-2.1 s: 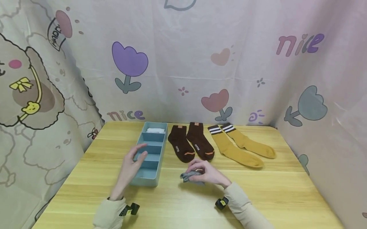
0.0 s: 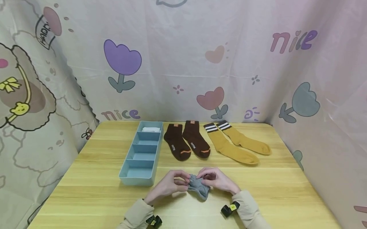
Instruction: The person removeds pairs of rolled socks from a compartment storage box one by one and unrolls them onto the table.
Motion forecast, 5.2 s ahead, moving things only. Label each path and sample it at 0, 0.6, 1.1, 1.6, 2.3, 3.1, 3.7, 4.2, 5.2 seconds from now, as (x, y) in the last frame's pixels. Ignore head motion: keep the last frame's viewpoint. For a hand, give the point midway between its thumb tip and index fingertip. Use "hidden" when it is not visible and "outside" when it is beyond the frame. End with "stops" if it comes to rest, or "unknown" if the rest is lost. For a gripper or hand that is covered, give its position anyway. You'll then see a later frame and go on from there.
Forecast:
gray ankle sock: (198, 186) (198, 186) (197, 187) (196, 186) (193, 186) (190, 190) (190, 190) (191, 188) (192, 186)
gray ankle sock: (199, 188) (198, 187) (197, 188) (196, 187) (193, 188) (190, 191) (190, 192) (191, 191) (193, 190)
left hand: (185, 187) (188, 191) (188, 198) (186, 198) (184, 196) (178, 181) (180, 193) stops
right hand: (196, 183) (197, 180) (195, 181) (195, 176) (190, 174) (192, 176) (189, 179) (192, 171) (192, 169)

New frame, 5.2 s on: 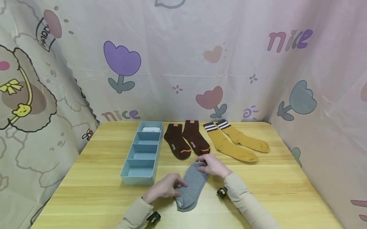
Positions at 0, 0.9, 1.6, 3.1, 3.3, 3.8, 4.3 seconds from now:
gray ankle sock: (193, 184) (192, 182) (188, 183) (188, 181) (194, 177) (203, 178) (203, 181)
gray ankle sock: (193, 188) (192, 186) (186, 193) (180, 190) stops
left hand: (179, 193) (174, 183) (166, 173) (174, 163) (180, 159) (185, 165) (184, 168)
right hand: (192, 168) (203, 180) (198, 194) (197, 194) (204, 191) (214, 192) (211, 192)

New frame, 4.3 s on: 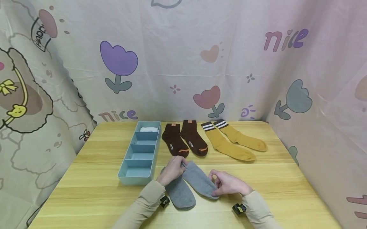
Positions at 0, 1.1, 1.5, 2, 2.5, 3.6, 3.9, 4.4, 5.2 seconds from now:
white ankle sock: (149, 129) (149, 129) (149, 129) (149, 129) (149, 129) hidden hidden (140, 130) (144, 124)
left hand: (182, 168) (174, 162) (143, 152) (124, 149) stops
right hand: (209, 191) (202, 175) (184, 153) (154, 133) (142, 130) (135, 130) (134, 131) (132, 133) (136, 125)

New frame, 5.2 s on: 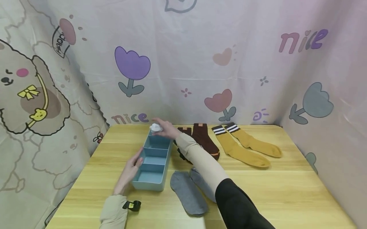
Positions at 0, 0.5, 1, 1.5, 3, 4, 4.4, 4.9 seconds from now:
white ankle sock: (156, 128) (173, 140) (208, 163) (229, 178) (245, 187) stops
left hand: (137, 154) (136, 153) (147, 148) (205, 174) (232, 185) (234, 193) (234, 194) (232, 195)
right hand: (147, 128) (166, 143) (203, 164) (225, 180) (246, 183) (241, 178) stops

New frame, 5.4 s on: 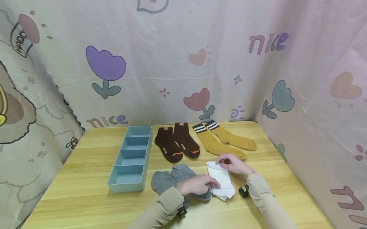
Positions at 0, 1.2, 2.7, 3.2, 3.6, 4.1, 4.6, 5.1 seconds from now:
white ankle sock: (222, 180) (221, 177) (226, 173) (221, 177) (218, 178) (218, 179) (217, 178) (218, 176)
left hand: (212, 189) (211, 190) (212, 181) (201, 174) (199, 169) (198, 167) (198, 163) (199, 163)
right hand: (215, 166) (214, 160) (237, 174) (233, 186) (231, 190) (232, 195) (231, 193) (233, 190)

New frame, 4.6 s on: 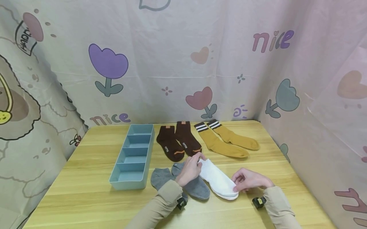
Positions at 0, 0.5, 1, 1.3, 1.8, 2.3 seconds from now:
white ankle sock: (218, 177) (219, 176) (227, 171) (231, 170) (236, 173) (237, 172)
left hand: (199, 162) (200, 162) (208, 161) (212, 161) (217, 163) (218, 163)
right hand: (232, 193) (234, 190) (242, 183) (247, 181) (249, 180) (248, 178)

